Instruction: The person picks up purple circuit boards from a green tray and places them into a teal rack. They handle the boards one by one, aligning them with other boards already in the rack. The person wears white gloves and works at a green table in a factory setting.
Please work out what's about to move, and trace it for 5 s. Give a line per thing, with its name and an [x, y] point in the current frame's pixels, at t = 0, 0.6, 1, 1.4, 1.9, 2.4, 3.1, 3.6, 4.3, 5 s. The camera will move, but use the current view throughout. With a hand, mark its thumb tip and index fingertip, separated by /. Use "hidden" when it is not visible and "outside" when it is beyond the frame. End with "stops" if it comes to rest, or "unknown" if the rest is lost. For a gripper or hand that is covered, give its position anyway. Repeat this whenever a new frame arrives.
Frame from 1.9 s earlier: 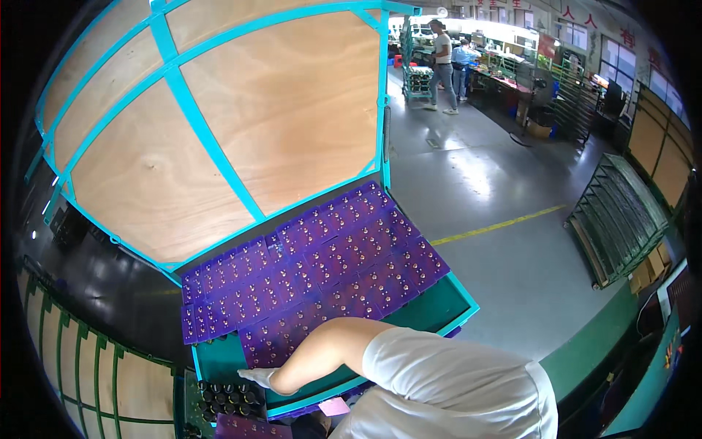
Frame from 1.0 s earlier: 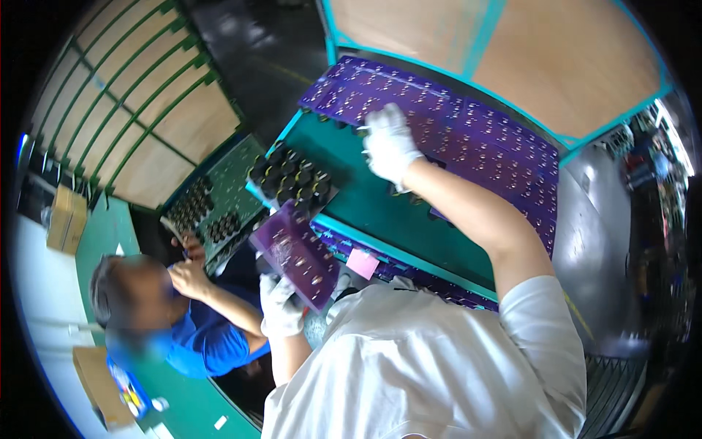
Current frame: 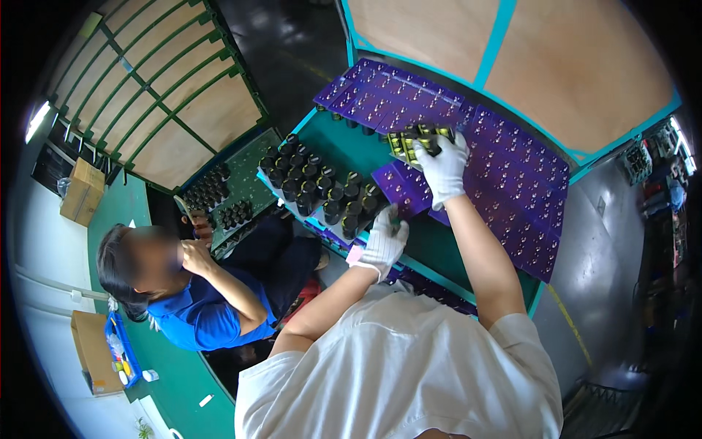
purple circuit board with black capacitors: [421, 144] [483, 189] [473, 225] [483, 245] [473, 251] [476, 282] [431, 335] [499, 370] [514, 303] [474, 273]
left hand: [400, 222]/[394, 205] [381, 173]/[398, 166] [398, 184]/[433, 160] [432, 200]/[436, 160] [443, 246]/[468, 233] [422, 284]/[449, 283] [392, 326]/[416, 306] [451, 356]/[467, 321] [491, 322]/[491, 300] [443, 317]/[444, 296]
right hand: [415, 146]/[430, 140] [507, 221]/[496, 189] [493, 225]/[457, 208] [479, 242]/[434, 235] [478, 252]/[437, 234] [433, 297]/[439, 265] [454, 299]/[431, 282] [507, 271]/[463, 279] [518, 263]/[490, 259] [509, 245]/[453, 223]

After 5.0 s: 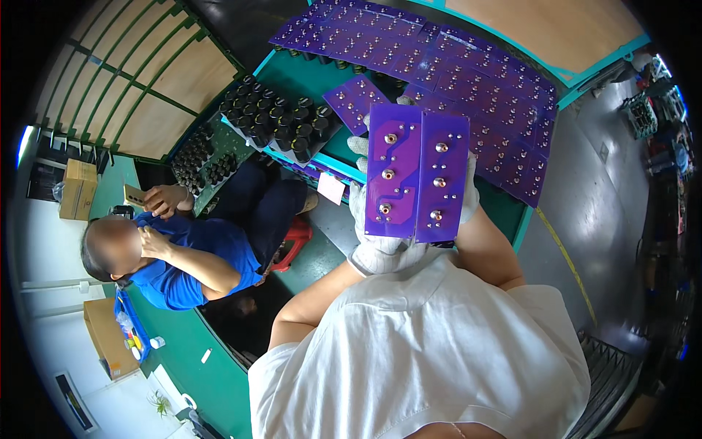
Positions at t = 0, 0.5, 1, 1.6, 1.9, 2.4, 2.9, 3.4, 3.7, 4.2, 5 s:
purple circuit board with black capacitors: [416, 173] [410, 163] [421, 160] [432, 156] [438, 154] [424, 201] [332, 227] [296, 211] [276, 203] [258, 200] [261, 222]
purple circuit board with black capacitors: [353, 103] [353, 103] [353, 103] [353, 103] [353, 103] [353, 103] [353, 103] [353, 103] [354, 96] [336, 79] [333, 73]
left hand: [414, 242]/[414, 219] [407, 229]/[405, 202] [414, 228]/[416, 197] [426, 218]/[434, 188] [437, 213]/[444, 182] [428, 216]/[414, 194] [344, 241]/[312, 230] [307, 226]/[276, 210] [272, 212]/[267, 197] [267, 212]/[257, 192] [279, 234]/[265, 213]
right hand: [451, 134]/[376, 114] [459, 134]/[382, 107] [479, 142]/[399, 105] [472, 140]/[458, 131] [471, 141]/[461, 134] [452, 187]/[433, 172] [405, 184]/[396, 160] [357, 144]/[367, 126] [353, 136]/[371, 112] [341, 114]/[360, 84] [335, 85]/[350, 69]

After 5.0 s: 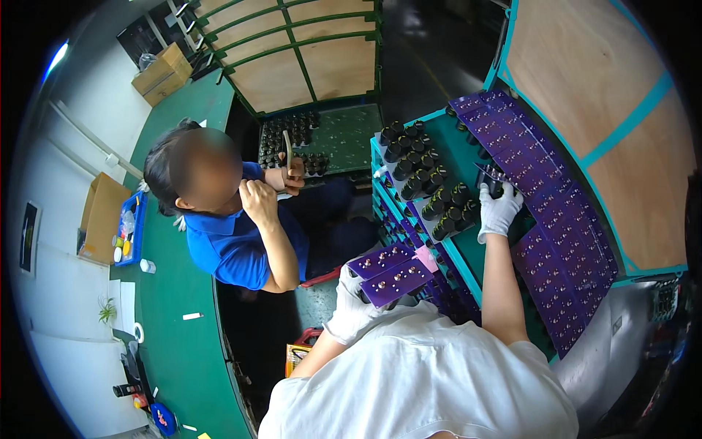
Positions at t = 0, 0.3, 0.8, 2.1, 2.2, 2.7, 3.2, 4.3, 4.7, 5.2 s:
purple circuit board with black capacitors: [391, 273] [432, 284] [473, 292] [471, 277] [471, 278] [481, 265] [484, 261] [479, 256] stops
purple circuit board with black capacitors: [496, 181] [527, 205] [578, 280] [565, 312] [565, 311] [563, 310] [558, 306] [566, 433] [567, 390] [478, 393]
left hand: [402, 295]/[398, 269] [437, 308]/[435, 273] [483, 298]/[480, 275] [503, 265]/[484, 244] [504, 265]/[486, 241] [482, 302]/[489, 262] [469, 281]/[486, 264] [522, 352]/[540, 344] [531, 363]/[542, 354] [416, 389]/[415, 377]
right hand: [485, 187]/[502, 181] [541, 219]/[541, 212] [589, 309]/[581, 286] [575, 337]/[574, 318] [575, 337]/[574, 317] [574, 333]/[572, 314] [566, 327]/[565, 308] [548, 421]/[554, 416] [542, 388]/[554, 384] [513, 374]/[497, 361]

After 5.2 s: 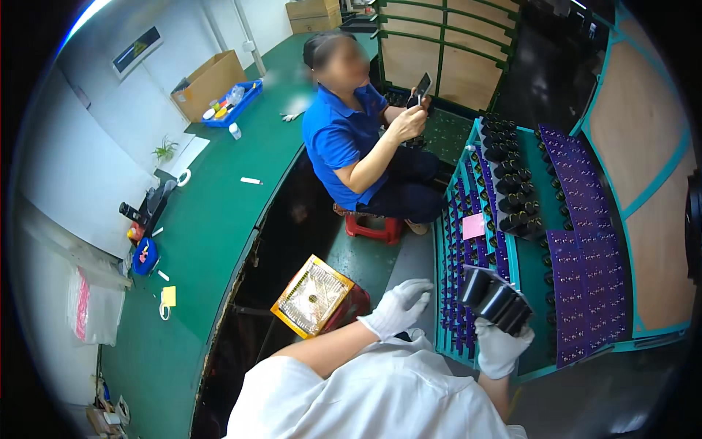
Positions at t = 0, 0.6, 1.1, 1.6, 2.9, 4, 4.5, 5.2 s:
purple circuit board with black capacitors: [496, 299] [437, 342] [514, 365] [546, 365] [452, 339] [533, 343] [536, 339] [522, 289]
left hand: [427, 301]/[432, 290] [368, 354]/[372, 341] [428, 293]/[414, 246] [465, 249]/[454, 211] [423, 342]/[444, 299] [525, 358]/[528, 319] [520, 362]/[533, 311] [508, 284]/[506, 282]
right hand: [523, 326]/[514, 300] [474, 365]/[459, 336] [543, 383]/[532, 360] [567, 381]/[559, 358] [461, 386]/[484, 337] [546, 363]/[547, 333] [553, 362]/[552, 328] [541, 293]/[540, 285]

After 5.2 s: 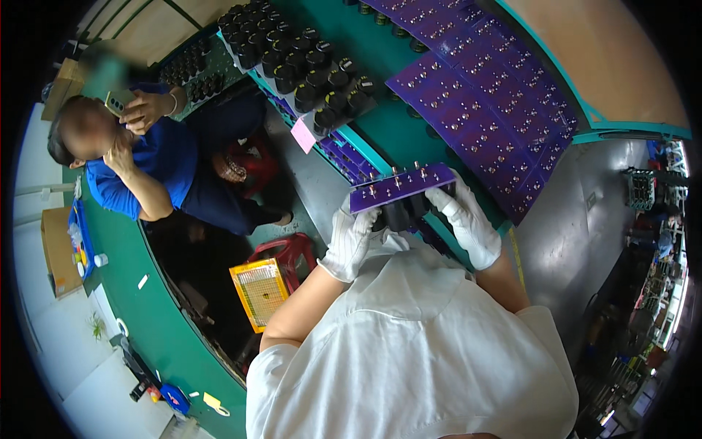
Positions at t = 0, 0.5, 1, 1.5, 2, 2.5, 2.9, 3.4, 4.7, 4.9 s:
purple circuit board with black capacitors: [401, 192] [369, 158] [383, 153] [379, 134] [373, 129] [381, 126] [380, 130] [400, 148] [344, 22] [343, 21]
left hand: [378, 202]/[378, 188] [344, 174]/[357, 169] [343, 147]/[377, 153] [340, 161]/[357, 155] [372, 177]/[362, 143] [364, 146]/[346, 138] [373, 151]/[359, 139] [383, 167]/[367, 155] [321, 25]/[324, 15] [314, 26]/[319, 14]
right hand: [430, 190]/[424, 169] [405, 141]/[401, 134] [412, 153]/[417, 137] [371, 174]/[402, 135] [372, 167]/[394, 133] [428, 195]/[432, 185] [466, 223]/[468, 214] [466, 221]/[466, 216] [473, 226]/[475, 222] [474, 225]/[476, 222]

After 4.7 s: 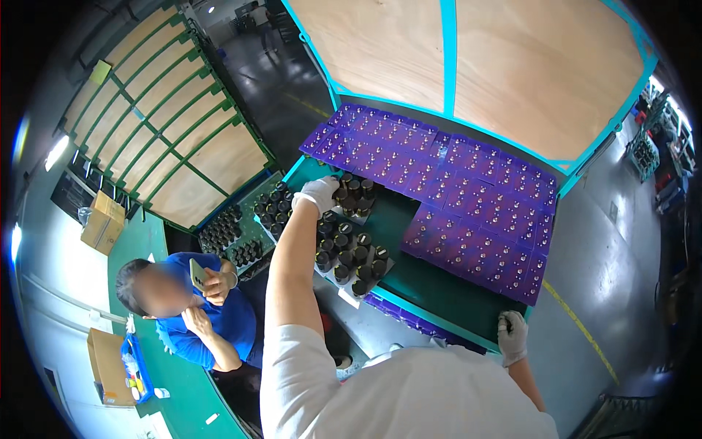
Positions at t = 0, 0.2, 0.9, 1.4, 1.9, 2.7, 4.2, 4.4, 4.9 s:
left hand: [336, 202]/[335, 190] [331, 203]/[331, 189] [431, 319]/[437, 309] [417, 313]/[422, 302] [443, 297]/[445, 291] [440, 291]/[437, 283] [437, 252]/[416, 233] [439, 251]/[416, 231] [434, 242]/[410, 230]
right hand: [503, 320]/[503, 317] [503, 319]/[504, 316] [505, 318]/[505, 315] [496, 319]/[497, 309] [497, 319]/[497, 314] [493, 321]/[495, 314] [486, 315]/[485, 308] [485, 317]/[486, 310] [474, 316]/[476, 303]

